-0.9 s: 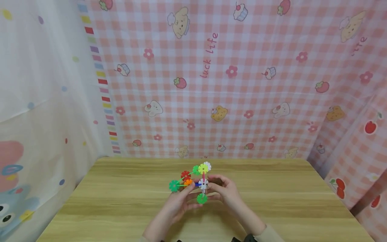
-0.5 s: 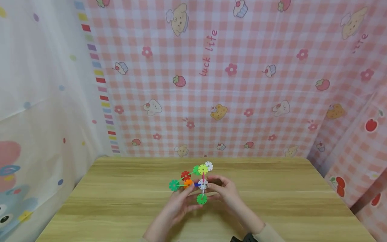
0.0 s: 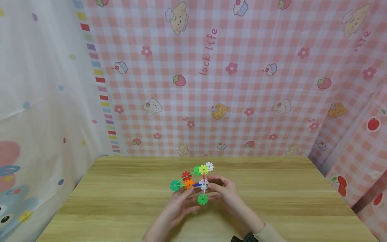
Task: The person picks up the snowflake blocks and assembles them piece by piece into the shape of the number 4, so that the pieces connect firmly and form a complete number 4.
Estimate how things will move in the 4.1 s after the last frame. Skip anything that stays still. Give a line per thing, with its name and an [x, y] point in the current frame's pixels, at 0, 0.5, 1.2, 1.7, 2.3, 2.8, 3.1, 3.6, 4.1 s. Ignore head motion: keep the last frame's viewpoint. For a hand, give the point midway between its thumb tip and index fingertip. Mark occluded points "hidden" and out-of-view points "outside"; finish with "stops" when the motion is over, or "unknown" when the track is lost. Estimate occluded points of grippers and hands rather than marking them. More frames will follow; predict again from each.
left hand: [193, 183] [177, 177] [178, 181] [176, 186] [174, 189] [174, 190] [173, 189] [172, 187] [172, 185]

